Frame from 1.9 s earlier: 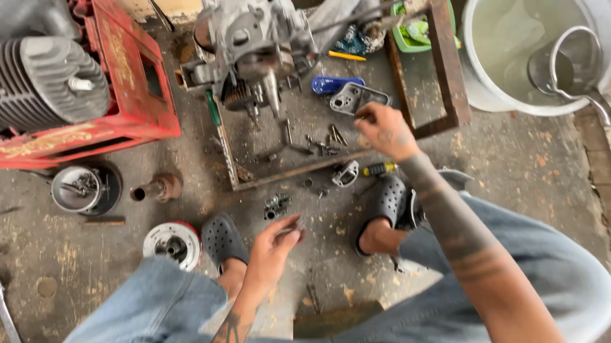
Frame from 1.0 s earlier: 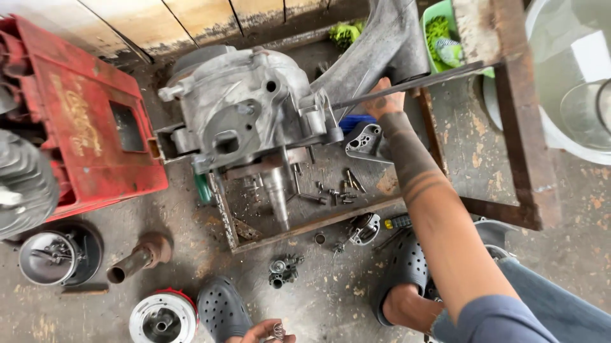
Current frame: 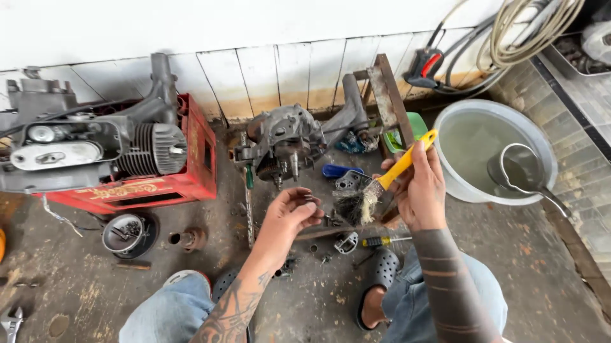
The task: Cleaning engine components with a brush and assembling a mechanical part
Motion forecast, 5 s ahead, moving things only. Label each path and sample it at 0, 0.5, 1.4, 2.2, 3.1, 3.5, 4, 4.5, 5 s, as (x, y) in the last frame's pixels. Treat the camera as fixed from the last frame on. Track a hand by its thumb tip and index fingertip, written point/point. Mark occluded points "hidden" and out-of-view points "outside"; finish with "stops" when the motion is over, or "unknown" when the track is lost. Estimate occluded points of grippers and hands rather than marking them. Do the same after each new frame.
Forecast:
yellow-handled paintbrush: (388, 178) (367, 163) (368, 171) (384, 164) (401, 150) (399, 147) (406, 149) (394, 155) (371, 177)
small metal coil spring: (311, 201) (298, 203) (295, 198) (299, 198) (295, 201) (293, 204) (257, 193) (290, 218) (309, 228)
left hand: (313, 208)/(311, 193) (312, 209)/(307, 189) (301, 214)/(298, 184) (301, 216)/(297, 186) (299, 218)/(294, 192) (299, 221)/(290, 195) (265, 210)/(251, 183) (294, 231)/(288, 207) (309, 239)/(308, 219)
right hand: (425, 141)/(415, 147) (355, 171)/(355, 158) (337, 190)/(335, 171) (345, 180)/(345, 163) (383, 160)/(380, 147) (392, 154)/(389, 142) (403, 161)/(395, 145) (381, 173)/(376, 154) (360, 197)/(352, 186)

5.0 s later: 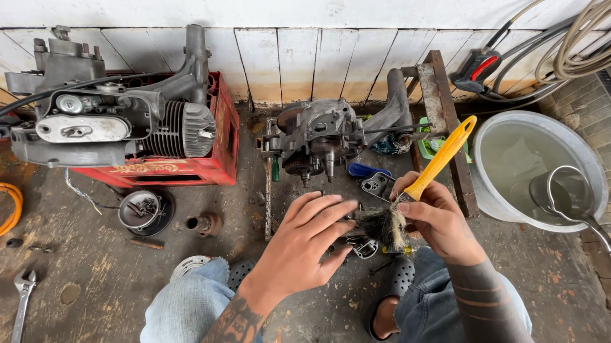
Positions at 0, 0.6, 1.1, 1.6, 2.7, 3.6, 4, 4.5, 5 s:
yellow-handled paintbrush: (417, 189) (482, 176) (463, 182) (411, 200) (392, 208) (394, 210) (406, 194) (398, 213) (404, 204)
small metal coil spring: (349, 238) (307, 236) (308, 228) (318, 222) (325, 230) (330, 234) (334, 234) (331, 242) (333, 242)
left hand: (347, 249)/(350, 228) (306, 245)/(309, 224) (305, 243)/(305, 216) (320, 239)/(314, 211) (323, 245)/(324, 217) (330, 251)/(327, 225) (333, 251)/(328, 229) (332, 258)/(326, 236) (331, 259)/(329, 234)
right hand: (404, 209)/(396, 196) (462, 190)/(458, 174) (418, 199)/(420, 180) (372, 218)/(372, 201) (365, 225)/(360, 209) (368, 228)/(363, 215) (376, 216)/(371, 202) (371, 233)/(365, 223) (375, 229)/(370, 218)

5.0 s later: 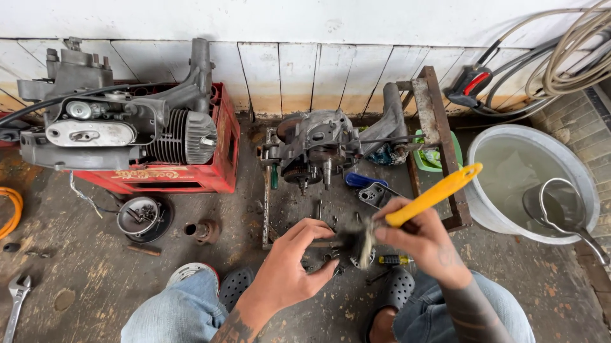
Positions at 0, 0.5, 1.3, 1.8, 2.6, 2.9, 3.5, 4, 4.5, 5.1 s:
yellow-handled paintbrush: (406, 213) (403, 208) (399, 219) (404, 226) (411, 234) (412, 234) (413, 215) (406, 212) (403, 217) (407, 211)
small metal coil spring: (336, 249) (336, 245) (336, 243) (333, 241) (329, 238) (330, 237) (325, 236) (327, 233) stops
left hand: (333, 265)/(332, 241) (334, 263)/(335, 239) (335, 263)/(332, 237) (332, 258)/(332, 228) (330, 252)/(330, 230) (333, 252)/(331, 230) (328, 248)/(324, 227) stops
right hand: (377, 238)/(372, 227) (373, 233)/(369, 222) (372, 242)/(367, 228) (372, 243)/(366, 232) (376, 244)/(384, 225) (375, 244)/(382, 227) (384, 237)/(388, 212) (382, 236)/(382, 212) (378, 234)/(380, 218) (383, 231)/(383, 211)

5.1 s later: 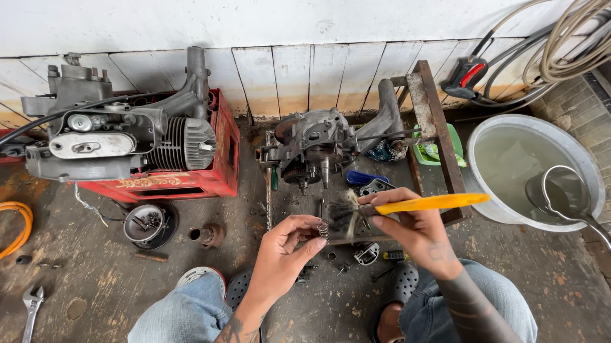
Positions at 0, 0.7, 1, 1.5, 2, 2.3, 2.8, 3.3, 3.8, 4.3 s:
yellow-handled paintbrush: (399, 207) (399, 219) (398, 221) (391, 210) (389, 216) (393, 211) (401, 220) (422, 202) (520, 304) (441, 209)
small metal coil spring: (322, 230) (313, 235) (313, 235) (314, 235) (317, 235) (320, 232) (322, 232) (323, 229) (319, 238) (339, 230)
left hand: (322, 246)/(321, 227) (319, 248)/(314, 219) (320, 248)/(316, 220) (321, 251)/(320, 220) (322, 248)/(314, 215) (322, 247)/(312, 212) (323, 244)/(322, 226) (321, 243)/(317, 233) (317, 251)/(314, 234) (337, 244)/(339, 230)
right hand: (376, 228)/(375, 208) (374, 240)/(371, 219) (373, 241)/(370, 222) (371, 232)/(365, 211) (371, 234)/(365, 213) (376, 232)/(371, 212) (381, 236)/(378, 217) (395, 227)/(395, 203) (484, 323)/(488, 312) (405, 236)/(416, 210)

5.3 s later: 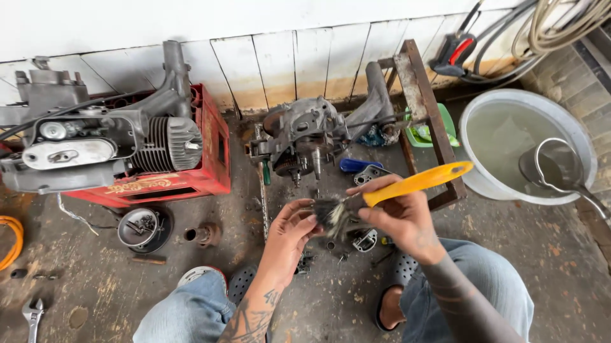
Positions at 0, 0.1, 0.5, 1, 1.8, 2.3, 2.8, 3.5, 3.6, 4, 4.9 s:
yellow-handled paintbrush: (385, 193) (387, 182) (392, 173) (385, 182) (382, 191) (386, 194) (399, 183) (387, 194) (397, 183) (390, 201) (397, 199)
small metal coil spring: (316, 215) (317, 216) (315, 216) (313, 214) (322, 222) (322, 225) (324, 222) (326, 224) stops
left hand: (313, 219)/(315, 202) (315, 221)/(316, 205) (314, 222)/(314, 204) (318, 219)/(313, 208) (322, 230)/(324, 212) (322, 231)/(322, 215) (323, 232)/(324, 217) (325, 235)/(321, 216) (325, 236)/(321, 215) (325, 238)/(320, 216) (329, 238)/(325, 217)
right hand: (365, 213)/(365, 186) (365, 203)/(365, 178) (365, 200)/(365, 176) (361, 203)/(363, 185) (369, 210)/(365, 188) (370, 215)/(365, 193) (377, 210)/(375, 187) (372, 215)/(367, 192) (378, 212)/(375, 187) (376, 222)/(370, 201) (377, 221)/(373, 200)

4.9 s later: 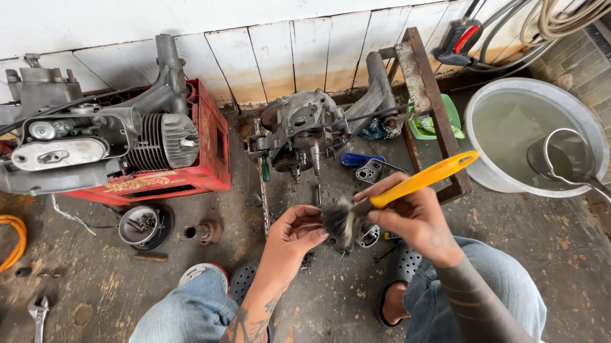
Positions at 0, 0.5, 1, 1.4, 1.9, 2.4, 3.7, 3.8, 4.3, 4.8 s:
yellow-handled paintbrush: (393, 193) (385, 195) (395, 170) (384, 169) (386, 171) (377, 179) (392, 176) (384, 186) (396, 180) (402, 173)
small metal coil spring: (324, 224) (317, 221) (320, 216) (318, 212) (315, 210) (310, 210) (317, 219) stops
left hand: (326, 235)/(321, 214) (322, 228)/(324, 209) (317, 225)/(317, 208) (318, 225)/(315, 207) (311, 218)/(309, 201) (305, 218)/(302, 203) (319, 222)/(310, 219) (318, 223)/(311, 219) (311, 220)/(313, 214) (320, 223)/(312, 212)
right hand: (374, 217)/(369, 195) (366, 215)/(364, 192) (375, 193)/(374, 171) (363, 193)/(362, 170) (362, 195)/(363, 173) (360, 199)/(358, 178) (368, 198)/(370, 179) (365, 201)/(367, 183) (375, 203)/(376, 181) (376, 194)/(378, 176)

